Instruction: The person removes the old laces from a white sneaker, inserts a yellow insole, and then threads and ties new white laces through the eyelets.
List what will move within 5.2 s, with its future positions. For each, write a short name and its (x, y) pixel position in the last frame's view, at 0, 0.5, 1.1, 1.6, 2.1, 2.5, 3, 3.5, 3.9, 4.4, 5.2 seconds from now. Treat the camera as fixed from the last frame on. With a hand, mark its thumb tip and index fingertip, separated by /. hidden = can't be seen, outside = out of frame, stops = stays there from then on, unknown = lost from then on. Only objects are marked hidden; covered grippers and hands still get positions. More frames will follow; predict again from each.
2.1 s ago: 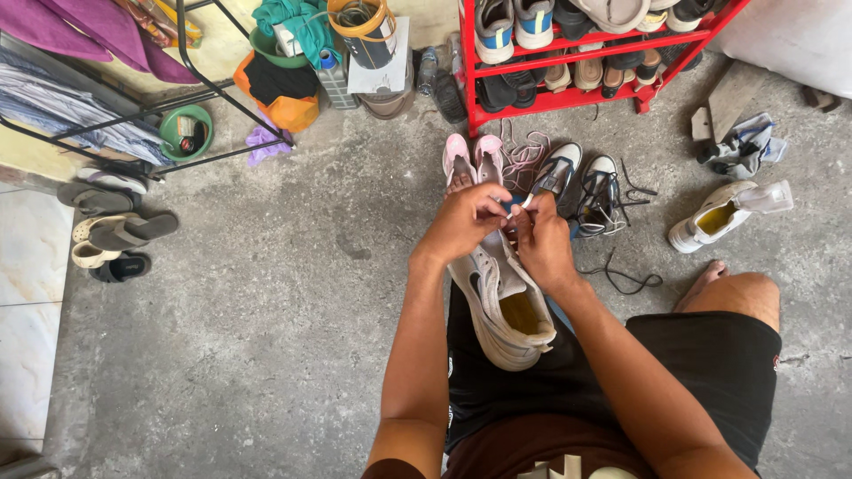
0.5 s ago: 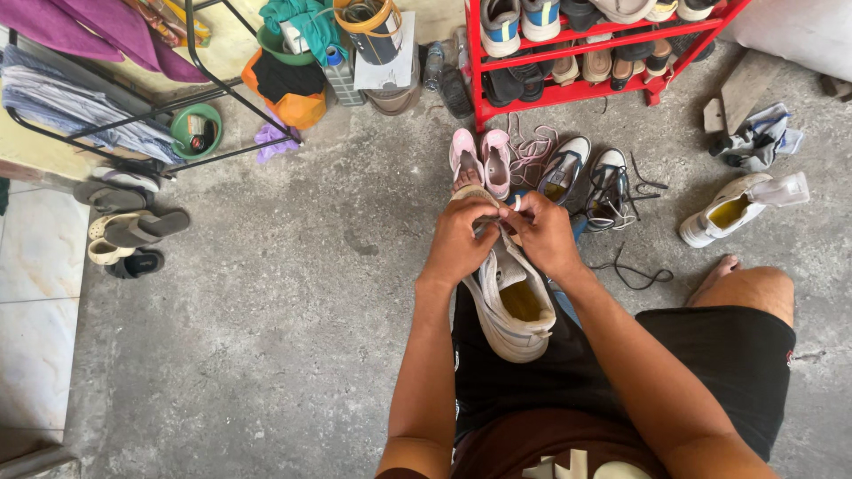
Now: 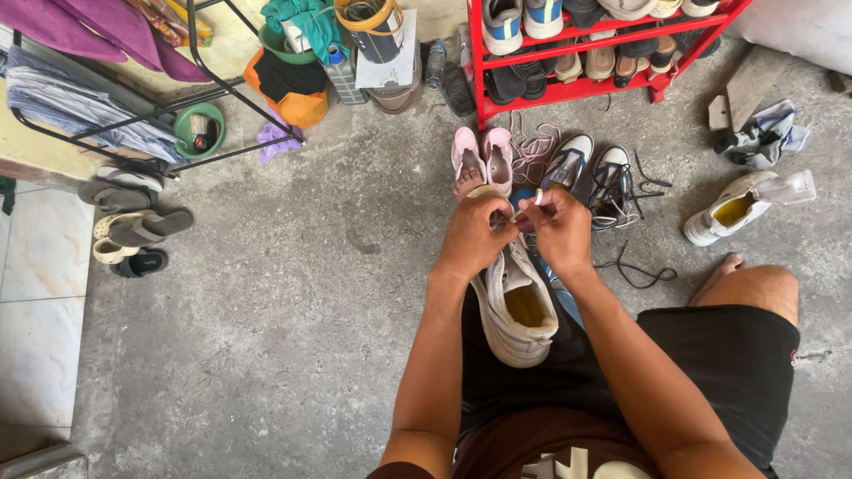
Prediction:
white sneaker with black swoosh: (509, 286) (519, 282) (514, 285) (521, 284) (525, 292) stops
white shoelace: (528, 205) (510, 222) (486, 221) (478, 211) (517, 201) (519, 212) (495, 205) (501, 223) (492, 219) (520, 213) (505, 227)
left hand: (517, 226)/(506, 217) (487, 232)/(487, 219) (476, 216)/(468, 211) (446, 178)/(445, 183) (508, 225)/(495, 180) (512, 236)/(502, 215) (509, 217)/(492, 199) (504, 236)/(489, 196) (492, 233)/(481, 186) (493, 235)/(486, 187) (501, 245)/(497, 208)
right hand: (524, 203)/(530, 208) (526, 206)/(532, 212) (509, 223)/(523, 222) (519, 232)/(522, 234) (528, 216)/(530, 215) (532, 205)/(535, 199) (506, 230)/(513, 228) (523, 209)/(528, 215) (505, 226)/(511, 223) (552, 189)/(551, 192) (505, 229)/(510, 234)

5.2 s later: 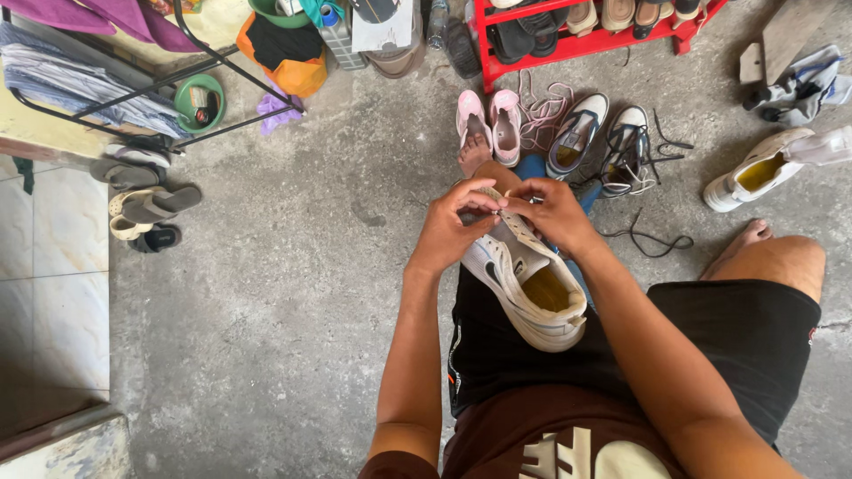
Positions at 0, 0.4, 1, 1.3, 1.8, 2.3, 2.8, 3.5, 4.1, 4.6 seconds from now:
white shoelace: (502, 202) (511, 194) (518, 194) (514, 189) (511, 197) (514, 187) (511, 197) (502, 199) stops
left hand: (497, 222)/(493, 183) (494, 219)/(492, 181) (497, 220)/(493, 181) (495, 220)/(490, 187) (496, 207)/(490, 187) (509, 199)/(497, 198) (500, 220)/(497, 214) (491, 208)/(486, 210) (495, 211)/(489, 219) (492, 213)/(490, 217)
right hand: (502, 204)/(509, 209) (518, 184)/(522, 186) (538, 172)/(538, 177) (512, 206)/(507, 190) (513, 186)/(518, 188) (510, 194)/(514, 190) (513, 206)/(510, 197) (512, 210)/(504, 202) (499, 201)/(507, 205) (501, 207)/(502, 203)

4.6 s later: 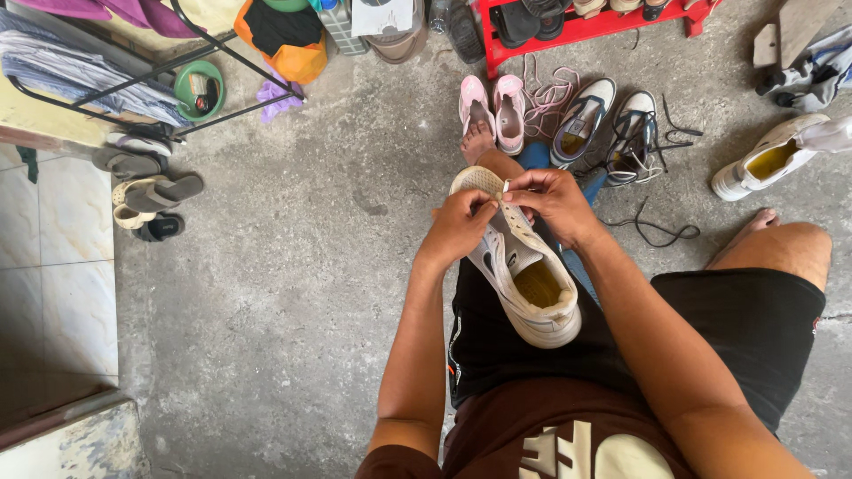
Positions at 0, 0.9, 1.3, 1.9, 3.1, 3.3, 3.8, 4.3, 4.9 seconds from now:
white sneaker with black swoosh: (520, 266) (528, 281) (551, 280) (546, 273) (473, 253) (469, 255) (452, 267) (435, 280) (474, 253)
white shoelace: (503, 192) (524, 199) (576, 201) (553, 208) (453, 204) (451, 207) (412, 180) (394, 161) (384, 131)
left hand: (497, 205)/(495, 209) (522, 202)/(520, 196) (569, 206)/(570, 197) (553, 196)/(550, 182) (423, 191)/(408, 190) (413, 181)/(396, 181) (383, 147)/(365, 145) (350, 95)/(331, 89) (312, 70)/(295, 68)
right hand: (507, 198)/(508, 195) (525, 201)/(535, 202) (578, 207)/(586, 206) (573, 201)/(583, 204) (488, 167)/(496, 166) (484, 161)/(494, 156) (467, 123)/(475, 115) (463, 41)/(480, 27) (443, 206)/(437, 186)

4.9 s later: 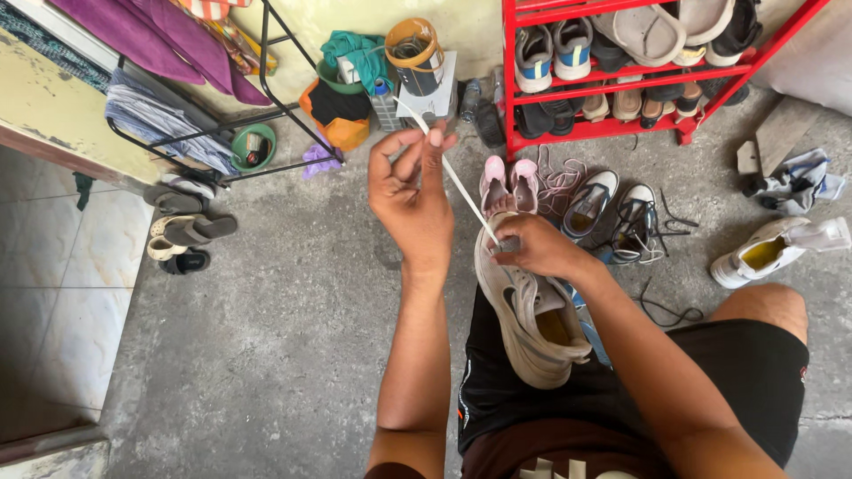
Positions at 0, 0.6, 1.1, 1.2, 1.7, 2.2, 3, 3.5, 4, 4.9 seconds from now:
white sneaker with black swoosh: (527, 306) (529, 301) (526, 299) (524, 300) (509, 287) (501, 286) (522, 311) stops
white shoelace: (463, 192) (450, 172) (498, 230) (500, 229) (489, 226) (458, 230) (461, 193) (506, 176) (523, 180) (573, 166)
left hand: (435, 139)/(420, 136) (398, 97)/(367, 85) (494, 246)/(483, 241) (500, 252)/(493, 245) (483, 242)/(480, 240) (437, 216)/(433, 211) (425, 153)/(416, 136) (464, 139)/(456, 121) (516, 142)/(512, 137) (515, 199)/(514, 202)
right hand: (494, 263)/(490, 244) (494, 260)/(496, 249) (494, 235)/(499, 237) (494, 231)/(498, 234) (494, 256)/(490, 239) (486, 256)/(486, 245) (513, 138)/(511, 106) (495, 172)/(502, 108) (538, 183)/(516, 112) (699, 89)/(724, 66)

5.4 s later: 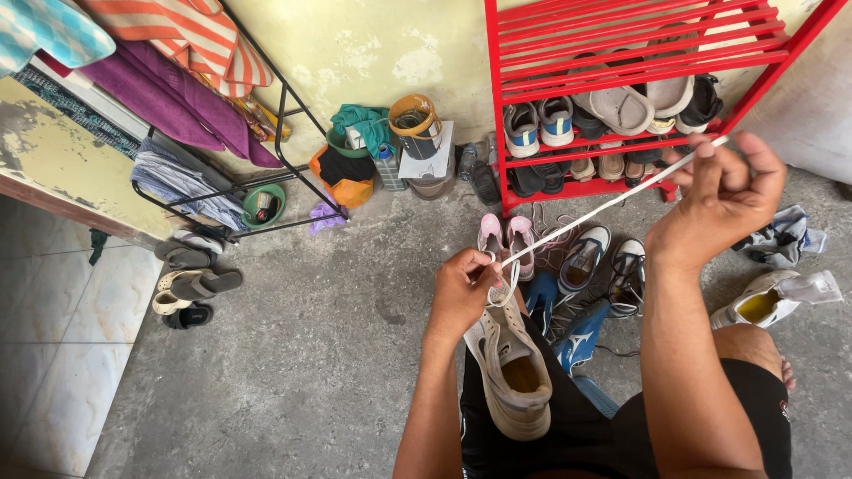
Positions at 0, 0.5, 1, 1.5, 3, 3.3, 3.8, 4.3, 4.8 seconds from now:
white shoelace: (566, 229) (508, 207) (512, 251) (501, 243) (545, 246) (537, 237) (535, 243) (537, 224) (546, 193)
left hand: (500, 264)/(496, 268) (522, 243)/(521, 228) (498, 227)/(502, 218) (466, 203)/(459, 189) (532, 209)/(526, 199) (521, 206)/(515, 194) (509, 187)/(498, 175) (524, 158)/(511, 137) (531, 180)/(521, 153)
right hand: (712, 141)/(743, 138) (522, 217)/(529, 205) (515, 241)/(519, 229) (511, 260)/(517, 249) (541, 188)/(533, 179) (543, 197)/(527, 184) (545, 180)/(538, 158) (541, 139)/(536, 112) (555, 93)/(556, 72)

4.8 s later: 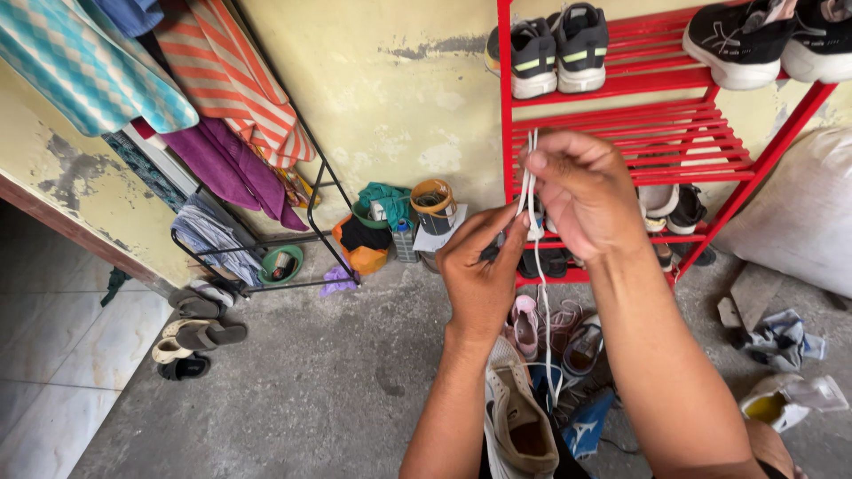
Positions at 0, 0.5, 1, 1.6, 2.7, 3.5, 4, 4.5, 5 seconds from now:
white sneaker with black swoosh: (516, 419) (509, 381) (509, 391) (507, 388) (504, 383) stops
white shoelace: (535, 233) (515, 239) (519, 258) (527, 293) (511, 311) (474, 326) (480, 328) (483, 329) (490, 319)
left hand: (524, 223)/(516, 201) (487, 319)/(478, 311) (485, 342)/(475, 343) (485, 339)/(480, 342) (490, 336)/(482, 340) (479, 331)/(472, 334) (481, 335)/(474, 338) (476, 333)/(470, 335) (485, 322)/(482, 317)
right hand: (541, 160)/(541, 147) (529, 172)/(527, 170) (517, 189)/(516, 188) (518, 224)/(518, 222) (492, 266)/(492, 261) (502, 343)/(507, 334) (509, 339)/(508, 334) (512, 341)/(515, 341) (525, 331)/(529, 339)

